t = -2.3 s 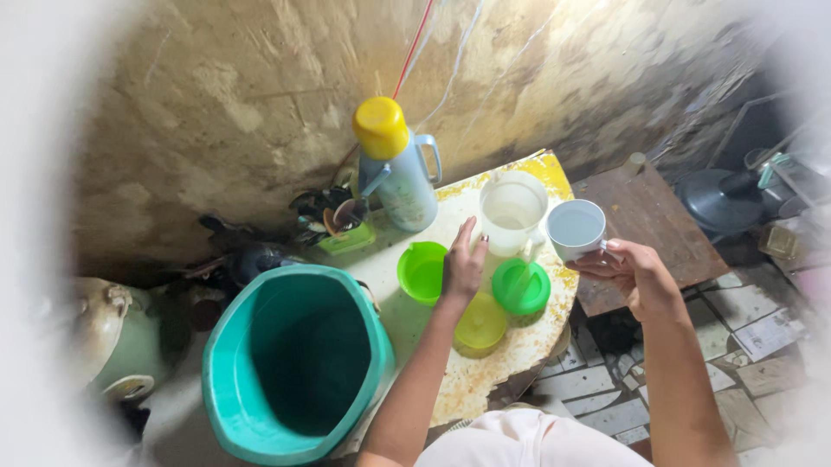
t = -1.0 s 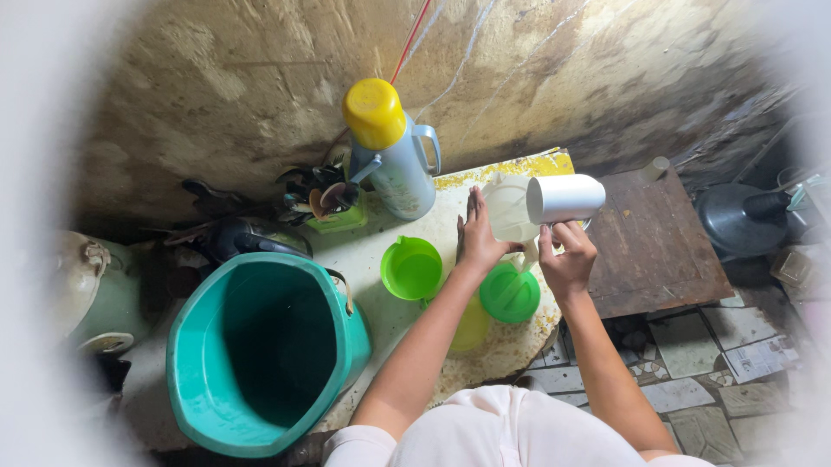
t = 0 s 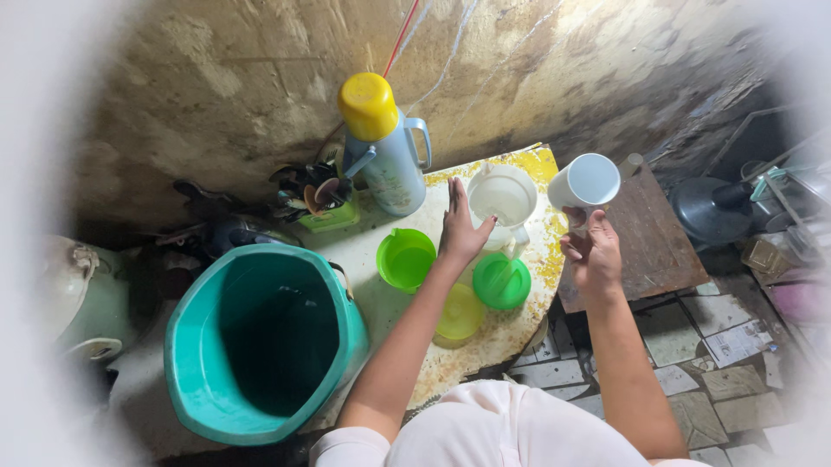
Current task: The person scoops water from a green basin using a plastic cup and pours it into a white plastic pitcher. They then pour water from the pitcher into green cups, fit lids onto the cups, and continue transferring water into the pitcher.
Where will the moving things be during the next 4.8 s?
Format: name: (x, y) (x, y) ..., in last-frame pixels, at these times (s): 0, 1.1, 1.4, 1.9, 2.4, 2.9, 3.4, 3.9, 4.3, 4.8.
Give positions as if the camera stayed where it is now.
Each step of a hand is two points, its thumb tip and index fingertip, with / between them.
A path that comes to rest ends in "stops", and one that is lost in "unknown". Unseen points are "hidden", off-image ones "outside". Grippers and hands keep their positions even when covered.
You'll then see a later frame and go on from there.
white plastic mug: (586, 183) (304, 353) (316, 345) (321, 349) (302, 369) (187, 358) (325, 258) (524, 192) (558, 191) (556, 177)
left hand: (497, 215)/(455, 172) (182, 323)/(129, 314) (170, 325)/(115, 314) (164, 325)/(112, 314) (163, 329)/(122, 317) (73, 390)/(70, 359) (208, 291)/(229, 251) (435, 224)/(442, 207) (481, 227)/(470, 201) (486, 233)/(476, 204)
right hand: (600, 214)/(584, 209) (300, 342)/(305, 335) (320, 345)/(321, 341) (324, 351)/(325, 347) (295, 372)/(312, 366) (212, 339)/(229, 352) (366, 262)/(361, 277) (539, 218)/(527, 225) (558, 216)/(557, 220) (548, 206)/(553, 207)

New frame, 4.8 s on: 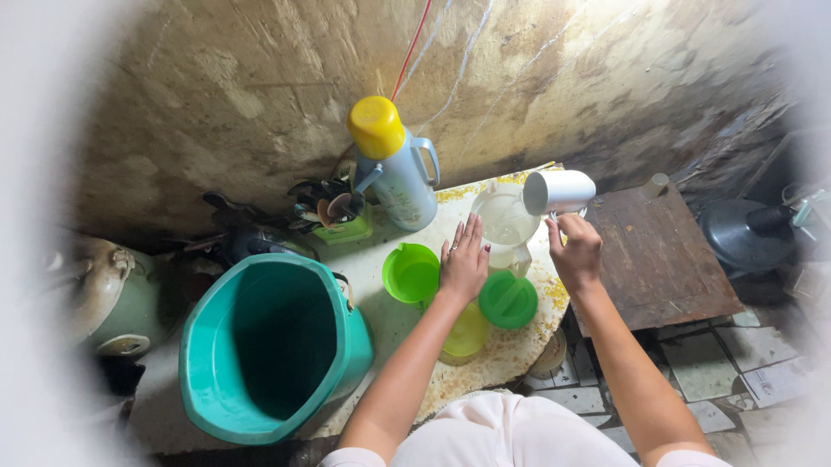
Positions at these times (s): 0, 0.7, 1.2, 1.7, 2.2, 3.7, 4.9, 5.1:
white plastic mug: (558, 192) (537, 192) (539, 194) (545, 197) (284, 278) (284, 384) (362, 234) (447, 207)
left hand: (487, 248)/(478, 218) (494, 249)/(481, 218) (492, 249)/(478, 217) (445, 252)/(428, 215) (208, 336)/(178, 316) (174, 364)/(141, 361) (234, 294)/(235, 274) (325, 249)/(332, 231)
right hand: (549, 221)/(556, 222) (535, 231)/(538, 227) (531, 233)/(533, 228) (543, 220)/(536, 222) (316, 297)/(323, 309) (286, 382)/(301, 378) (399, 232)/(403, 249) (484, 219)/(482, 237)

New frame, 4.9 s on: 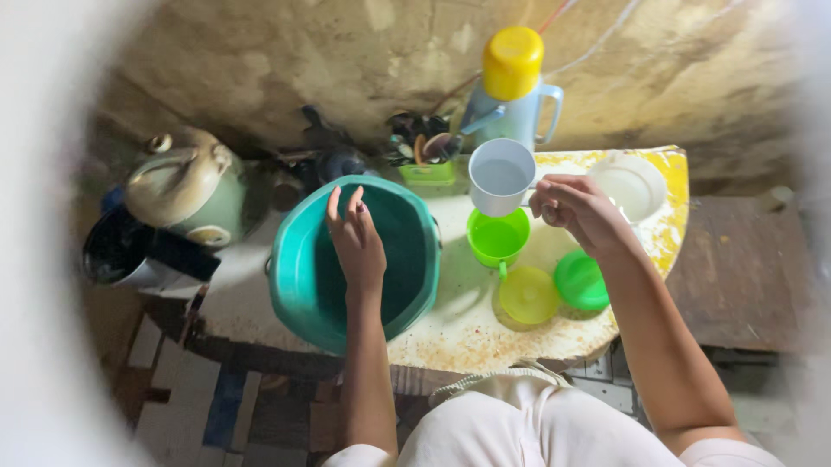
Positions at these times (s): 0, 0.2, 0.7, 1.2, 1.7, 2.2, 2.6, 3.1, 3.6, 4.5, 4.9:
white plastic mug: (501, 176) (603, 168) (694, 192) (708, 173) (694, 156) (687, 178) (689, 211) (468, 198) (366, 282) (393, 300) (347, 297)
left hand: (360, 208)/(360, 190) (456, 185)/(463, 168) (606, 222)/(587, 170) (613, 217)/(585, 165) (610, 217)/(581, 165) (611, 216)/(580, 162) (598, 202)/(588, 174) (380, 202)/(401, 190) (281, 241)/(284, 229) (273, 240)/(269, 228) (272, 242)/(272, 232)
right hand: (543, 183)/(542, 202) (646, 189)/(635, 208) (705, 209)/(707, 211) (683, 197)/(690, 200) (662, 194)/(667, 190) (664, 211)/(669, 214) (723, 242)/(706, 245) (509, 200)/(505, 210) (379, 283)/(380, 277) (395, 307)/(396, 303) (342, 302)/(357, 301)

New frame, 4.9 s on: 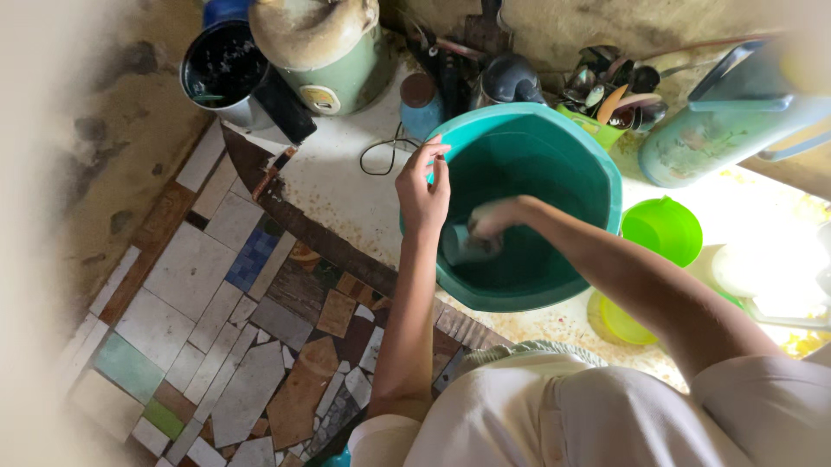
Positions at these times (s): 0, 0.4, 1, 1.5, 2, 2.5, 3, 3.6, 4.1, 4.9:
white plastic mug: (467, 243) (479, 209) outside outside outside outside outside (621, 319) (630, 327) (630, 327)
yellow-green lid: (627, 322) (627, 322) (627, 322) (627, 322) (627, 322) (627, 322) (627, 322) (627, 322) (626, 318) (694, 262)
left hand: (439, 156)/(444, 145) (421, 162)/(426, 151) (501, 185)/(510, 175) (796, 261)/(812, 257) (801, 322)/outside (775, 321)/outside (793, 397)/(830, 308) (606, 334)/(601, 284) (589, 336)/(583, 277) (647, 284)/(644, 239)
right hand: (462, 247)/(475, 251) (502, 197)/(502, 212) outside outside outside outside outside (614, 345)/(613, 336) (655, 337)/(663, 322) (742, 282)/(756, 273)

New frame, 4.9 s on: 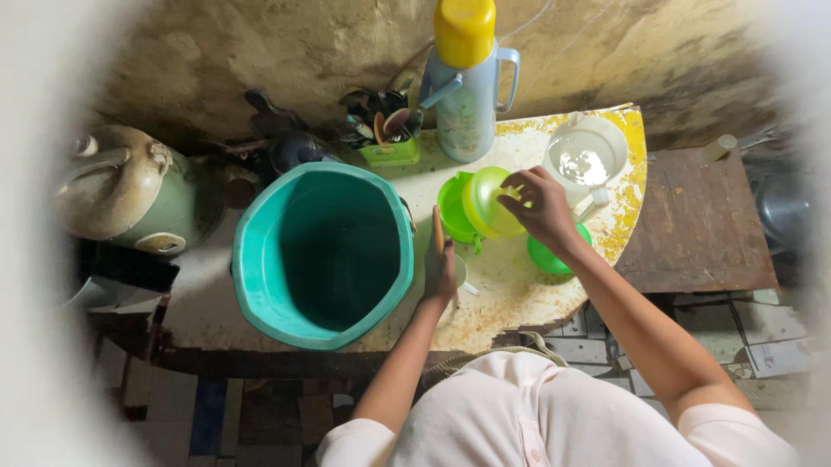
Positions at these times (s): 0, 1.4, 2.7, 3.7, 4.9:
yellow-green lid: (495, 201) (474, 204) stops
round green pitcher lid: (554, 252) (554, 252) (554, 252) (570, 238) (631, 138)
left hand: (449, 240)/(434, 208) (457, 212)/(442, 189) (458, 218)/(443, 187) (524, 230)/(534, 202) (619, 124)/(614, 93)
right hand: (500, 200)/(505, 189) (475, 211)/(472, 193) (523, 219)/(511, 207) (600, 261)/(590, 238) (659, 150)/(628, 148)

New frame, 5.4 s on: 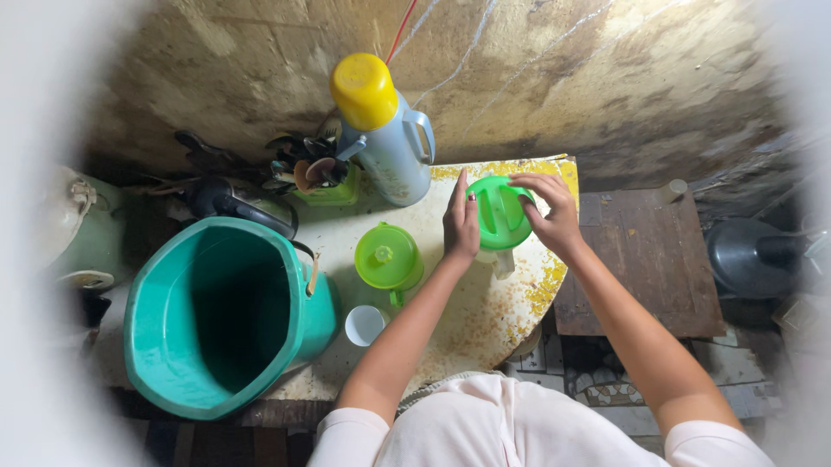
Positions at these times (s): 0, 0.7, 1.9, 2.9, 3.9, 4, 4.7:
translucent white pitcher: (496, 253) (496, 253) (457, 270) (463, 266) (467, 259) stops
round green pitcher lid: (499, 211) (497, 213) (467, 239) (470, 237) stops
left hand: (470, 197)/(462, 170) (468, 198)/(471, 174) (395, 290)/(332, 247) (398, 282)/(348, 231) (400, 323)/(361, 278) (417, 333)/(386, 287) (442, 242)/(413, 205)
right hand: (519, 202)/(509, 184) (514, 190)/(504, 173) (465, 250)/(477, 224) (453, 239)/(450, 208) (431, 316)/(450, 285) (433, 326)/(452, 294) (504, 228)/(514, 192)

